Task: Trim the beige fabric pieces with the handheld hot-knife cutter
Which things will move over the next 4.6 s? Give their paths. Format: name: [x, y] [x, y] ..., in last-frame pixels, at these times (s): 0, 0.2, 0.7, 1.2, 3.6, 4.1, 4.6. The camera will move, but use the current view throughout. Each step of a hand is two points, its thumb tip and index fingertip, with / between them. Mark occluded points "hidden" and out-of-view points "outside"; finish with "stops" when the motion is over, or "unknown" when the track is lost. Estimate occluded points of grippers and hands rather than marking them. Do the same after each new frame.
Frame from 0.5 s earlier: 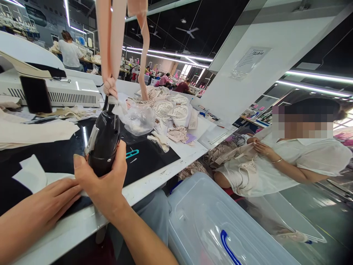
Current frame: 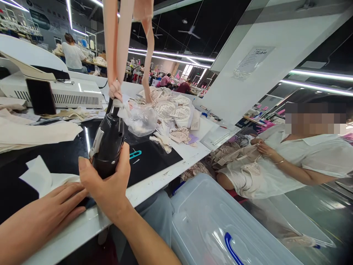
black handheld hot-knife cutter: [108, 144] [107, 145] [131, 137] [127, 141] [109, 140] [112, 136] [111, 135]
pale beige fabric piece: hidden hidden [76, 180] [76, 179] hidden [61, 183] [62, 182]
right hand: [78, 157]/[102, 152] [78, 158]/[101, 153] [101, 144]/[120, 143] [98, 144]/[119, 142] [81, 153]/[102, 147] [85, 146]/[105, 142] [81, 144]/[101, 140]

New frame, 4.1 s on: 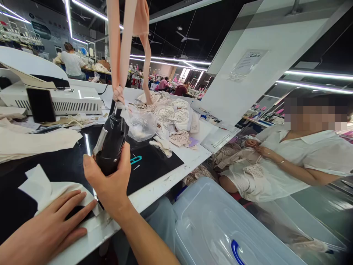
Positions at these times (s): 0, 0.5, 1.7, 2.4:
black handheld hot-knife cutter: [111, 144] [110, 142] [116, 143] [118, 137]
pale beige fabric piece: [60, 193] [61, 191] [75, 190] [76, 188]
left hand: [87, 226]/[97, 203] [84, 221]/[90, 206] [103, 221]/[102, 196] [103, 221]/[102, 196]
right hand: [83, 155]/[104, 150] [79, 153]/[100, 149] [95, 144]/[115, 134] [95, 141]/[114, 131]

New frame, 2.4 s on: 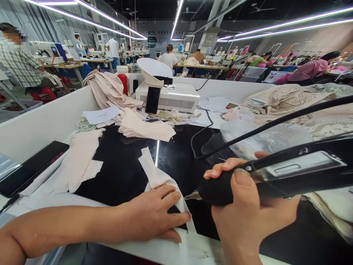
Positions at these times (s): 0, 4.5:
black handheld hot-knife cutter: [281, 175] [245, 166]
right hand: [227, 162]/[260, 157] [204, 164]/[224, 166]

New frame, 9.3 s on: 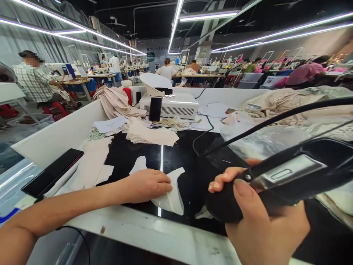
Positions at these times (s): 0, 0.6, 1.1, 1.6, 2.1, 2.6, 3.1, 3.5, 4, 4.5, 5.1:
black handheld hot-knife cutter: [284, 180] [256, 179] [257, 180] [256, 180] [255, 181] [253, 181] [250, 177] [239, 172] [238, 167] [238, 169] [240, 176]
pale beige fabric piece: [163, 191] [161, 193] [156, 189] [156, 188] [157, 187] [157, 186] [157, 188] [157, 187] [156, 186] [156, 197] [157, 200]
left hand: [165, 190]/[168, 190] [163, 190]/[166, 192] [181, 215]/[176, 217] [177, 214]/[177, 211] [174, 217]/[177, 213] [173, 216]/[178, 212] [173, 216]/[179, 214] [173, 214]/[181, 213] [173, 215]/[181, 214] [177, 235]/[181, 217] [172, 225]/[172, 210]
right hand: [227, 169]/[245, 162] [208, 170]/[230, 162] [209, 169]/[229, 163] [209, 168]/[230, 162] [209, 171]/[230, 163] [208, 169]/[229, 162] [209, 165]/[229, 157] [201, 167]/[222, 155] [203, 161]/[222, 151] [197, 164]/[218, 156] [201, 168]/[222, 159]

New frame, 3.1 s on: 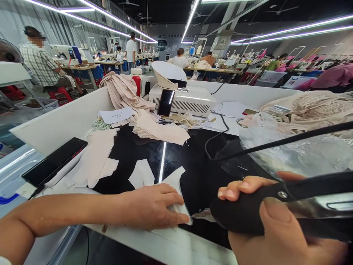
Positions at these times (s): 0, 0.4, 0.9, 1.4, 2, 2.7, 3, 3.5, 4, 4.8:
black handheld hot-knife cutter: [309, 207] [288, 196] [289, 189] [291, 193] [294, 203] [288, 186] [280, 178] [285, 186] [286, 187] [274, 176]
pale beige fabric piece: [163, 188] [163, 188] [163, 187] [161, 199] [163, 201] [162, 202] [161, 202] [164, 216] [162, 212] [163, 215]
left hand: [180, 222]/[186, 220] [181, 221]/[189, 220] [180, 221]/[188, 220] [183, 243]/[188, 223] [178, 232]/[179, 215] [175, 232]/[180, 216] [172, 229]/[180, 215] [177, 214]/[178, 205] [170, 201]/[174, 198] [168, 222]/[175, 207]
right hand: [243, 180]/[269, 172] [228, 179]/[258, 167] [234, 173]/[260, 163] [225, 176]/[254, 168] [232, 182]/[260, 173] [225, 167]/[250, 164] [224, 164]/[244, 159] [226, 173]/[246, 167] [226, 169]/[246, 165] [216, 164]/[243, 159]

